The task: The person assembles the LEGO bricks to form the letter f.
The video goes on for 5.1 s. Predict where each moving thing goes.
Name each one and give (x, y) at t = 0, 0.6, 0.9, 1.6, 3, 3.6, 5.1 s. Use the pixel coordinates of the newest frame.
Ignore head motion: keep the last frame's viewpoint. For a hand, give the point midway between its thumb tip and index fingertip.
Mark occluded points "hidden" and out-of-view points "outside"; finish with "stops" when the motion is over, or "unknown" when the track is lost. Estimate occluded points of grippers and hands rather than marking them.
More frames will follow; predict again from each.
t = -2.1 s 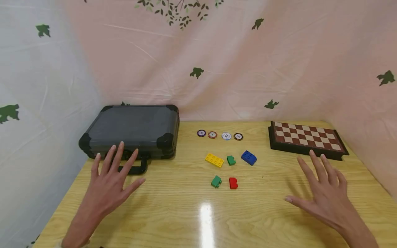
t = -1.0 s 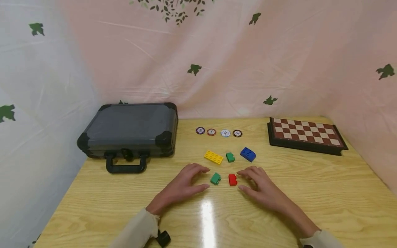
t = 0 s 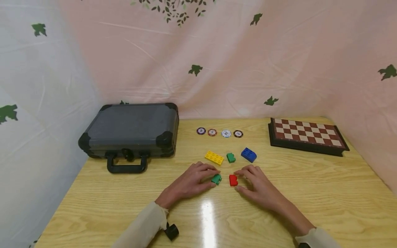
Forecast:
red LEGO brick: (233, 180) (233, 181) (233, 180) (233, 181) (222, 177) (220, 176) (217, 175)
right hand: (235, 181) (233, 180) (234, 181) (233, 181) (222, 178) (219, 177) (216, 175)

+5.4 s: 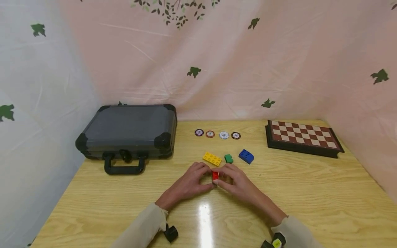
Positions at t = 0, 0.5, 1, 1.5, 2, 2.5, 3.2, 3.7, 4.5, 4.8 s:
right hand: (214, 176) (213, 176) (213, 176) (213, 175) (213, 176) (214, 175) (213, 176) (213, 176) (220, 168) (220, 162)

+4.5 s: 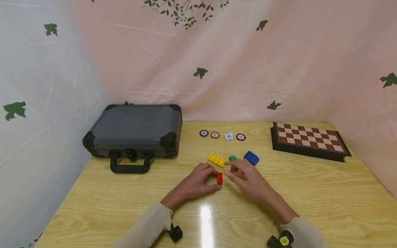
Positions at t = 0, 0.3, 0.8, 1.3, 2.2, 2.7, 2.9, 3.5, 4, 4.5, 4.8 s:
long yellow LEGO brick: (217, 160) (217, 160) (217, 160) (216, 159) (217, 159) (221, 160) (224, 160) (224, 170) (224, 175) stops
right hand: (225, 169) (226, 163) (219, 162) (220, 161) (221, 161) (225, 162) (227, 163) (228, 171) (228, 176) stops

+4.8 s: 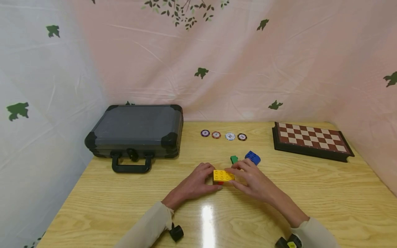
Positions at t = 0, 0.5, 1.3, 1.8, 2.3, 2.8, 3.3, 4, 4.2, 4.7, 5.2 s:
right hand: (228, 177) (227, 177) (227, 177) (228, 177) (228, 177) (228, 177) (230, 173) (238, 161) stops

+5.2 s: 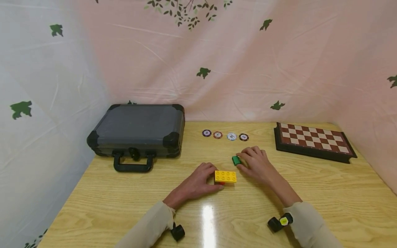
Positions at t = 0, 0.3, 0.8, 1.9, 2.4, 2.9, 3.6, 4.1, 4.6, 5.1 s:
small green LEGO brick: (236, 161) (235, 161) (235, 160) (232, 162) (228, 166) (225, 171) stops
right hand: (237, 160) (237, 162) (237, 162) (233, 163) (229, 168) (225, 172) stops

